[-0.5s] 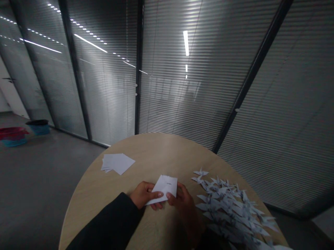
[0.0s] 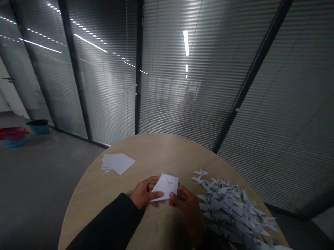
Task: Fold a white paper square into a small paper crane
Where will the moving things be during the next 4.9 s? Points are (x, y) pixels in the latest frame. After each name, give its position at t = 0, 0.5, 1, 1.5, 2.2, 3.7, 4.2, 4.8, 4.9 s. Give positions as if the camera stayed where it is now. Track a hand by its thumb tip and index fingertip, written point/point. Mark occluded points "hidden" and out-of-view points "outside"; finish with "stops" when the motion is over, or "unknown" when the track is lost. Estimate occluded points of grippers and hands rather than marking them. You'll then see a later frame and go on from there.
partly folded white paper: (165, 187) (165, 187) (163, 188) (160, 191) (161, 192) (158, 184) (161, 183) stops
left hand: (165, 194)/(164, 182) (162, 192)/(163, 176) (158, 182)/(156, 171) (161, 195)/(160, 189) (156, 203)/(162, 183) (157, 185)/(160, 178) (157, 182)/(161, 177) (165, 194)/(168, 191) (164, 194)/(168, 191)
right hand: (169, 192)/(171, 191) (169, 192)/(171, 189) (169, 193)/(171, 188) (168, 197)/(163, 184) (163, 200)/(157, 200) (161, 201)/(158, 206) (168, 193)/(167, 198) (167, 192)/(172, 196) (168, 192)/(175, 188)

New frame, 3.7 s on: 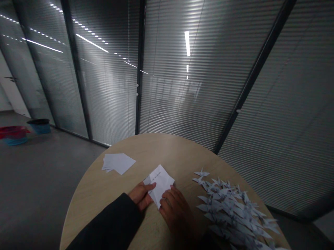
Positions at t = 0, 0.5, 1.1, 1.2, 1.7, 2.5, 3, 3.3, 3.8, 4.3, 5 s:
partly folded white paper: (160, 184) (163, 183) (163, 185) (163, 185) (166, 189) stops
left hand: (159, 185)/(161, 178) (159, 182)/(163, 178) (167, 195)/(170, 192) (166, 195)/(169, 192) (166, 194)/(166, 187) (166, 195)/(164, 182) (163, 186)/(164, 183) (158, 178)/(159, 181) (158, 179)/(159, 180) (155, 175)/(156, 177) (160, 182)/(160, 183)
right hand: (162, 202)/(160, 207) (170, 194)/(169, 198) (169, 192)/(173, 197) (169, 193)/(176, 189) (167, 196)/(170, 189) (165, 198)/(165, 190) (165, 198)/(165, 196) (165, 198)/(166, 195) (166, 197)/(169, 189) stops

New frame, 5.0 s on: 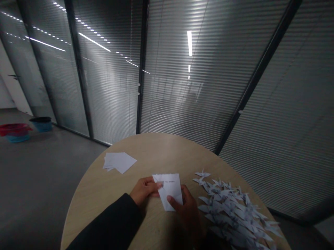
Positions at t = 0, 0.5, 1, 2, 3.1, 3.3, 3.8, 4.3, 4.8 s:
left hand: (162, 182)/(162, 183) (165, 188)/(166, 184) (164, 186)/(166, 186) (157, 175)/(155, 184) (169, 189)/(164, 198) (167, 187)/(160, 199) (168, 189)/(165, 198) (164, 186)/(163, 196) (165, 185)/(164, 196)
right hand: (169, 195)/(172, 188) (167, 198)/(170, 188) (166, 198)/(169, 189) (166, 201)/(167, 192) (170, 195)/(169, 196) (169, 196)/(168, 197) (171, 194)/(170, 196) stops

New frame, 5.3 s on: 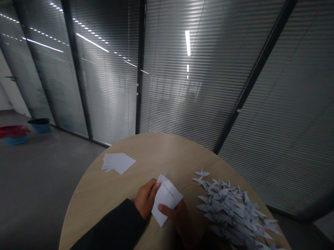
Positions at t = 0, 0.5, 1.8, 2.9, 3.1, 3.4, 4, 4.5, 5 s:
partly folded white paper: (166, 199) (164, 201) (159, 204) (162, 197) (162, 197) (161, 198) (159, 199) (158, 199) (156, 198)
left hand: (160, 183)/(159, 192) (158, 182)/(155, 194) (153, 174)/(149, 192) (160, 180)/(160, 186) (159, 180)/(159, 187) (160, 180)/(159, 186) (160, 180)/(159, 188) (159, 180)/(157, 188) (159, 179)/(157, 185)
right hand: (159, 206)/(162, 196) (156, 210)/(158, 199) (155, 213)/(156, 208) (174, 188)/(168, 191) (175, 189)/(169, 186) (174, 191)/(169, 182) (171, 199)/(168, 183) (168, 201)/(163, 186) (165, 201)/(159, 187)

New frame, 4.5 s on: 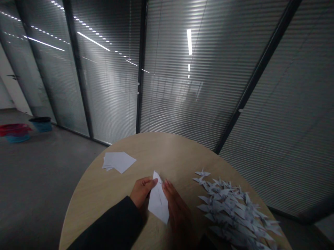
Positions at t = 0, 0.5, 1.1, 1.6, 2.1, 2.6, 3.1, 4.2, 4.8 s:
partly folded white paper: (158, 199) (157, 198) (157, 196) (156, 197) (155, 198) (158, 197) (159, 202) (160, 208) (158, 210)
left hand: (160, 179)/(158, 187) (159, 178)/(158, 185) (157, 175)/(158, 185) (160, 180)/(158, 182) (160, 180)/(159, 182) (161, 181)/(160, 181) (165, 187)/(165, 184) (165, 185)/(164, 183) (163, 181)/(162, 184)
right hand: (169, 201)/(163, 185) (166, 200)/(160, 186) (167, 201)/(159, 187) (166, 202)/(158, 188) (165, 203)/(157, 188) (171, 198)/(168, 184) (163, 195)/(166, 206) (162, 199)/(164, 207) (160, 200)/(164, 210)

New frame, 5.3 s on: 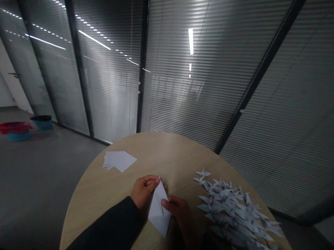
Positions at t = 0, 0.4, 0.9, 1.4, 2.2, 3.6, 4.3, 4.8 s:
left hand: (163, 178)/(162, 182) (162, 178)/(161, 184) (164, 180)/(161, 185) (162, 179)/(159, 185) (155, 176)/(150, 189) (166, 183)/(156, 191) (168, 189)/(161, 188) (169, 193)/(162, 191)

